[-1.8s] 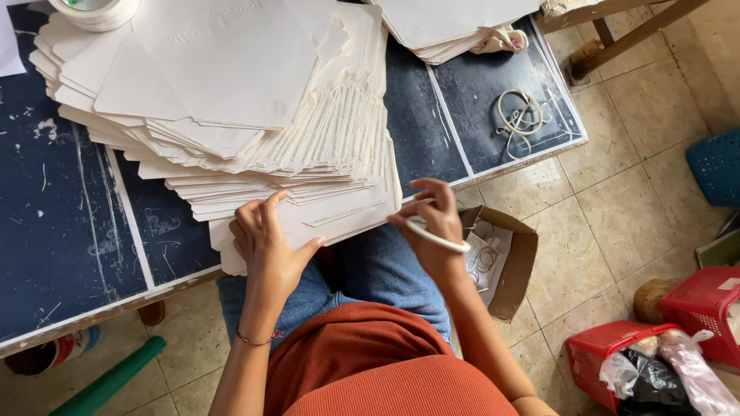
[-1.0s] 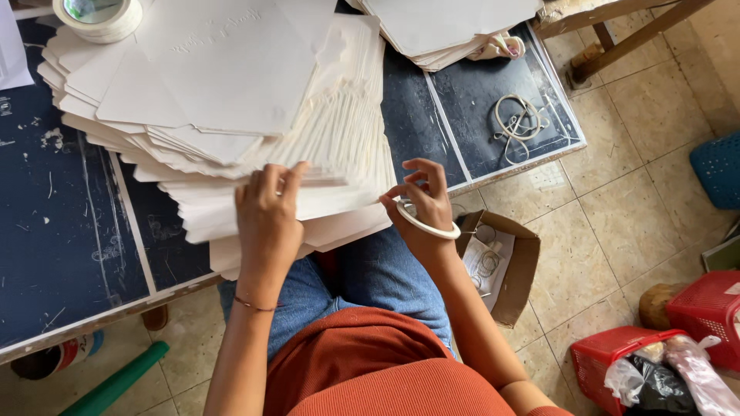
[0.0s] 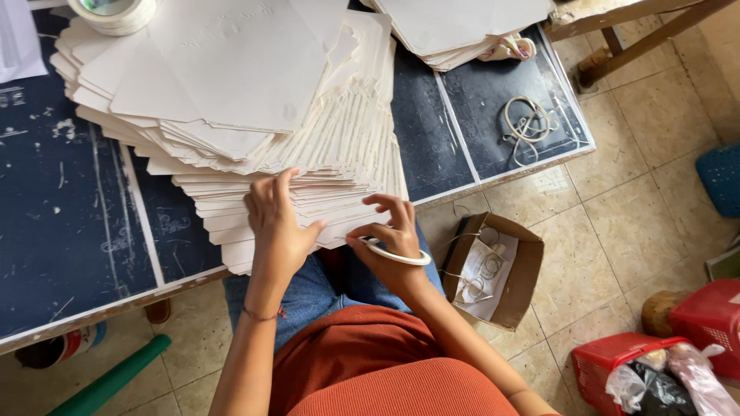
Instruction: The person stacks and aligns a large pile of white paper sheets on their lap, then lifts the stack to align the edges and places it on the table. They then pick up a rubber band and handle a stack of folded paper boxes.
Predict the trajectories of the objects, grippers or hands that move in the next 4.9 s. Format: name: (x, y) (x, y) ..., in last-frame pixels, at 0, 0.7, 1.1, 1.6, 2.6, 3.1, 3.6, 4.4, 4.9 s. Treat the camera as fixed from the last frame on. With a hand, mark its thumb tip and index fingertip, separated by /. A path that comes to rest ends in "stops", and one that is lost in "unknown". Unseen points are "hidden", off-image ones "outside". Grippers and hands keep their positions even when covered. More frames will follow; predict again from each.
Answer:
thin white tape roll: (397, 251) (445, 233) (447, 227) (438, 222) (386, 258) (444, 235) (452, 227) (433, 235) (374, 253)
left hand: (325, 227)/(297, 168) (332, 243)/(297, 184) (321, 207)/(326, 192) (369, 220)/(353, 168) (319, 248)/(289, 196) (339, 248)/(304, 194) (308, 184)/(309, 196) (379, 211)/(350, 177) (309, 249)/(281, 199)
right hand: (348, 237)/(353, 234) (399, 217)/(409, 217) (402, 198)/(414, 202) (395, 206)/(401, 204) (334, 244)/(340, 242) (401, 220)/(411, 220) (403, 194)/(413, 197) (394, 213)/(396, 216) (327, 245)/(331, 242)

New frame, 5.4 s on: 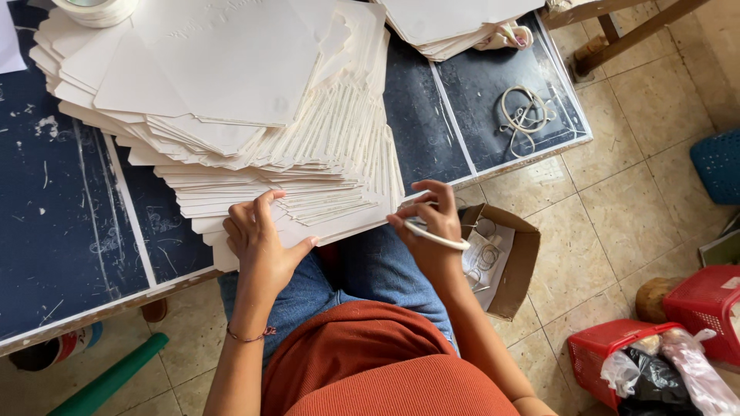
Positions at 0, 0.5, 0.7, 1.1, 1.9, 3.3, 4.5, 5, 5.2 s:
thin white tape roll: (436, 233) (445, 227) (446, 217) (435, 217) (420, 242) (445, 219) (385, 251) (410, 248) (438, 232)
left hand: (316, 246)/(280, 195) (325, 220)/(325, 194) (295, 171)/(306, 161) (357, 210)/(349, 161) (319, 196)/(302, 162) (303, 179)/(316, 177) (305, 239)/(279, 183) (316, 246)/(274, 197) (328, 242)/(290, 191)
right hand: (391, 216)/(402, 215) (398, 201)/(408, 204) (392, 187)/(405, 186) (393, 191)/(397, 188) (372, 222)/(378, 218) (394, 188)/(405, 190) (333, 243)/(337, 237) (361, 225)/(370, 225) (392, 215)/(404, 215)

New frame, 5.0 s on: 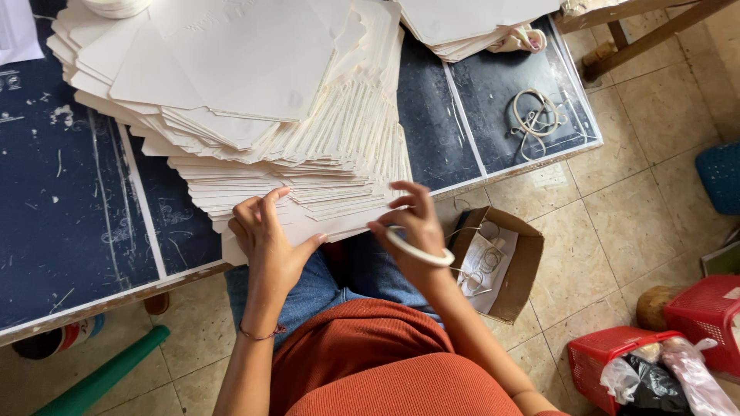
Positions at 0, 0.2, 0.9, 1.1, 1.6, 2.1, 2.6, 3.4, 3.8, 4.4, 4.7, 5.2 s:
thin white tape roll: (420, 246) (448, 232) (452, 217) (440, 218) (447, 246) (388, 252) (454, 231) (446, 216) (446, 224) (404, 250) (377, 252) (439, 231)
left hand: (326, 242)/(286, 192) (337, 239)/(302, 186) (308, 171)/(326, 157) (368, 209)/(355, 157) (382, 205)/(352, 158) (321, 240)/(290, 189) (338, 239)/(305, 189) (331, 201)/(344, 166) (388, 207)/(361, 164) (317, 218)/(293, 171) (320, 236)/(284, 186) (344, 229)/(314, 176)
right hand: (372, 222)/(381, 223) (403, 214)/(415, 214) (402, 185)/(413, 185) (398, 198)/(403, 196) (403, 217)/(408, 216) (336, 235)/(341, 233) (408, 212)/(419, 212) (402, 191)/(413, 193) (406, 202)/(411, 202) (351, 231)/(353, 225) (325, 230)/(330, 230) (395, 213)/(407, 215)

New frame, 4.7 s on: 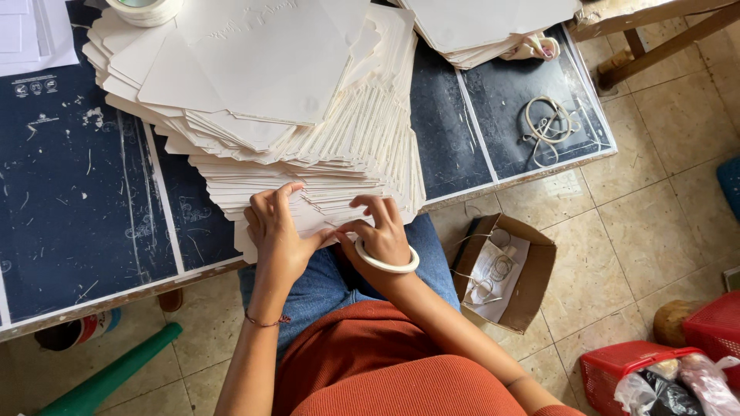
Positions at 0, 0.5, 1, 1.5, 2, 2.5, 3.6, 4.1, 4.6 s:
thin white tape roll: (387, 254) (449, 235) (460, 222) (457, 226) (446, 247) (395, 255) (455, 219) (451, 215) (454, 225)
left hand: (331, 237)/(299, 188) (356, 231)/(328, 179) (351, 169)/(352, 179) (394, 210)/(371, 176) (376, 198)/(357, 167) (341, 242)/(307, 195) (323, 175)/(339, 158) (328, 189)/(347, 170) (398, 204)/(377, 157)
right hand: (337, 232)/(342, 231) (406, 216)/(417, 218) (412, 189)/(422, 190) (414, 201)/(419, 201) (404, 222)/(406, 217) (345, 239)/(349, 236) (408, 193)/(421, 193) (412, 189)/(418, 189) (413, 197)/(417, 196)

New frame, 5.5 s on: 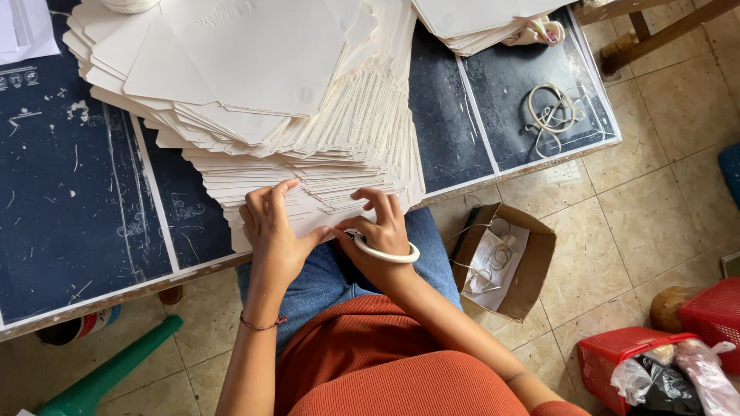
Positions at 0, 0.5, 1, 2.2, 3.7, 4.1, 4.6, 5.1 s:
thin white tape roll: (386, 247) (454, 228) (466, 220) (429, 243) (459, 206) (457, 213) (433, 233) (430, 237)
left hand: (328, 234)/(295, 183) (337, 234)/(298, 181) (321, 202)/(324, 177) (346, 193)/(322, 148) (344, 166)/(358, 141) (393, 196)/(371, 146) (364, 211)/(343, 149) (354, 232)/(318, 179)
right hand: (334, 228)/(341, 225) (411, 210)/(419, 211) (417, 187)/(426, 191) (380, 220)/(384, 219) (414, 177)/(424, 178) (414, 190)/(418, 185) (383, 219)/(388, 215) (388, 209)/(385, 209)

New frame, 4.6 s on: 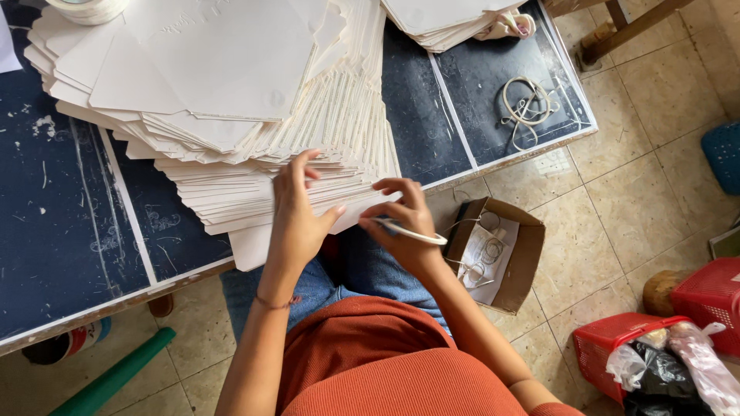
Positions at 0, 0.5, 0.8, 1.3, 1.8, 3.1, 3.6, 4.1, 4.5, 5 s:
thin white tape roll: (412, 231) (409, 235) (448, 208) (460, 195) (442, 199) (423, 127) (433, 148) (444, 157) (448, 176) (397, 230)
large fanned stack of white paper sheets: (238, 109) (241, 103) (238, 105) (239, 94) (239, 105) (235, 90) (241, 98) (243, 101) stops
left hand: (343, 213)/(316, 151) (334, 234)/(294, 182) (350, 228)/(311, 176) (313, 180)/(324, 158) (360, 198)/(374, 159) (382, 193)/(353, 148) (379, 174)/(382, 156) (383, 151)/(353, 105) (386, 151)/(356, 106) (326, 211)/(296, 158)
right hand: (361, 219)/(366, 215) (365, 210)/(363, 209) (400, 194)/(412, 193) (406, 159)/(419, 161) (398, 174)/(404, 176) (374, 103)/(372, 116) (392, 125)/(400, 130) (404, 138)/(406, 132) (408, 150)/(407, 149) (348, 220)/(352, 215)

